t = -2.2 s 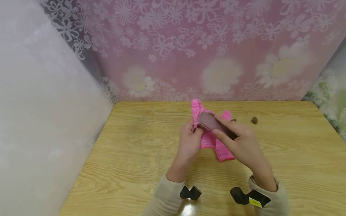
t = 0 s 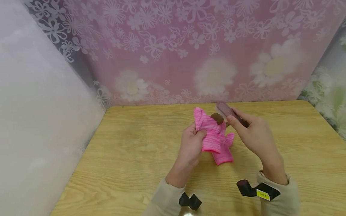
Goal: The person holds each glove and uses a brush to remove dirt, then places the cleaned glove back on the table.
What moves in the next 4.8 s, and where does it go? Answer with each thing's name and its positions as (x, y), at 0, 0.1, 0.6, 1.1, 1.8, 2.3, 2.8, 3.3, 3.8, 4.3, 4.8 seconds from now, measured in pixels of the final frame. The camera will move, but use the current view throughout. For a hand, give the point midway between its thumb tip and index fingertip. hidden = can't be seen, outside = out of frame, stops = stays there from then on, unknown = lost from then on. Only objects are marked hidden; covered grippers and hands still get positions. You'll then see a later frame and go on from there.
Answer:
pink knit glove with a brown dirt clump: (210, 130) (212, 130) (208, 130) (192, 122) (210, 128) (225, 131) (213, 123) (208, 121) (208, 125) (206, 120) (203, 123)
mauve scrub brush with white bristles: (232, 115) (234, 116) (234, 115) (211, 137) (222, 113) (240, 116) (231, 122) (238, 121) (227, 126) (228, 134) (222, 136)
left hand: (212, 126) (213, 127) (208, 124) (190, 116) (210, 123) (225, 129) (214, 115) (206, 114) (209, 115) (205, 116) (203, 117)
right hand: (233, 113) (235, 114) (235, 114) (211, 133) (225, 110) (244, 115) (233, 120) (238, 119) (228, 126) (228, 133) (221, 136)

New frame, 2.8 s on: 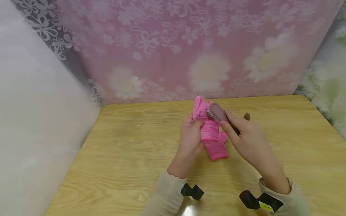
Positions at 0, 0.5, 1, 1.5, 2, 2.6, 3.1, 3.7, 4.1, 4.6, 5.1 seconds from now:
pink knit glove with a brown dirt clump: (207, 120) (202, 119) (202, 122) (200, 117) (196, 121) (194, 124) (189, 122) (193, 123) (207, 125) (209, 125) (203, 124)
mauve scrub brush with white bristles: (224, 119) (232, 118) (220, 124) (221, 131) (215, 133) (213, 128) (216, 135) (216, 133) (223, 118) (229, 119) (225, 120)
left hand: (208, 113) (200, 111) (202, 112) (199, 113) (197, 115) (197, 117) (189, 117) (194, 116) (209, 121) (209, 122) (204, 118)
right hand: (227, 117) (232, 116) (221, 123) (221, 131) (215, 133) (215, 127) (215, 137) (215, 133) (227, 117) (233, 117) (224, 118)

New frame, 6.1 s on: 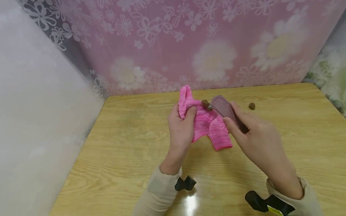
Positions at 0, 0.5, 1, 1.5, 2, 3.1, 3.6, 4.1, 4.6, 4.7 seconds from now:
pink knit glove with a brown dirt clump: (200, 115) (213, 116) (213, 118) (203, 114) (195, 111) (190, 112) (191, 112) (198, 115) (190, 111) (191, 113)
mauve scrub brush with white bristles: (230, 114) (236, 109) (240, 107) (239, 111) (212, 126) (208, 132) (212, 126) (217, 116) (204, 132) (207, 126)
left hand: (198, 106) (212, 112) (212, 110) (203, 108) (194, 104) (186, 103) (189, 102) (194, 100) (186, 101) (188, 102)
right hand: (230, 114) (237, 106) (241, 106) (239, 111) (211, 124) (208, 130) (211, 126) (217, 115) (205, 129) (207, 125)

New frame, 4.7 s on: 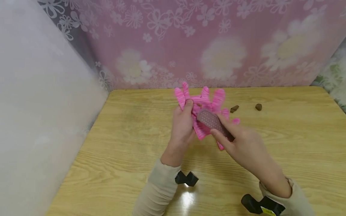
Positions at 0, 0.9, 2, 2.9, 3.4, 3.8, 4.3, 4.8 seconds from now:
pink knit glove with a brown dirt clump: (201, 110) (216, 119) (219, 117) (224, 119) (208, 107) (214, 110) (209, 112) (220, 117)
mauve scrub brush with white bristles: (217, 125) (236, 112) (240, 109) (247, 106) (227, 118) (240, 110) (223, 116) (250, 104)
left hand: (198, 99) (217, 109) (219, 109) (225, 113) (214, 106) (217, 109) (217, 110) (225, 112)
right hand: (217, 123) (235, 111) (239, 108) (247, 102) (229, 115) (245, 109) (227, 112) (250, 101)

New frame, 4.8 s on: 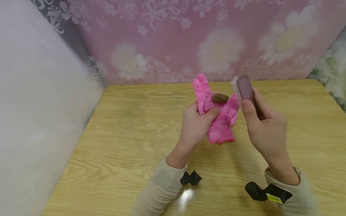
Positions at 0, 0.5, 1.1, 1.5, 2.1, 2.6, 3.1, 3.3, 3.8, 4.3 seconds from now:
pink knit glove with a brown dirt clump: (218, 112) (209, 111) (209, 106) (214, 115) (216, 118) (219, 115) (224, 115) stops
mauve scrub brush with white bristles: (248, 98) (225, 114) (236, 112) (240, 107) (272, 96) (245, 105) (262, 104) (248, 111) (259, 108) (248, 103)
left hand: (223, 107) (217, 105) (214, 100) (218, 111) (219, 117) (222, 106) (228, 109) (228, 108) (227, 108) (233, 117)
right hand: (248, 95) (226, 109) (235, 110) (240, 105) (263, 96) (247, 105) (258, 105) (252, 109) (257, 107) (246, 102)

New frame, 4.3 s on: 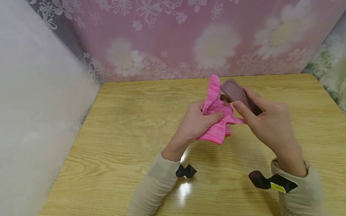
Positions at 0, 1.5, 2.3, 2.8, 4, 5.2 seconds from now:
pink knit glove with a brown dirt clump: (218, 113) (165, 88) (176, 107) (177, 104) (206, 109) (178, 91)
mauve scrub brush with white bristles: (242, 98) (246, 96) (210, 101) (211, 108) (235, 99) (247, 95)
left hand: (228, 113) (164, 79) (180, 97) (182, 95) (208, 96) (183, 88)
right hand: (241, 98) (244, 93) (205, 98) (202, 106) (217, 97) (236, 87)

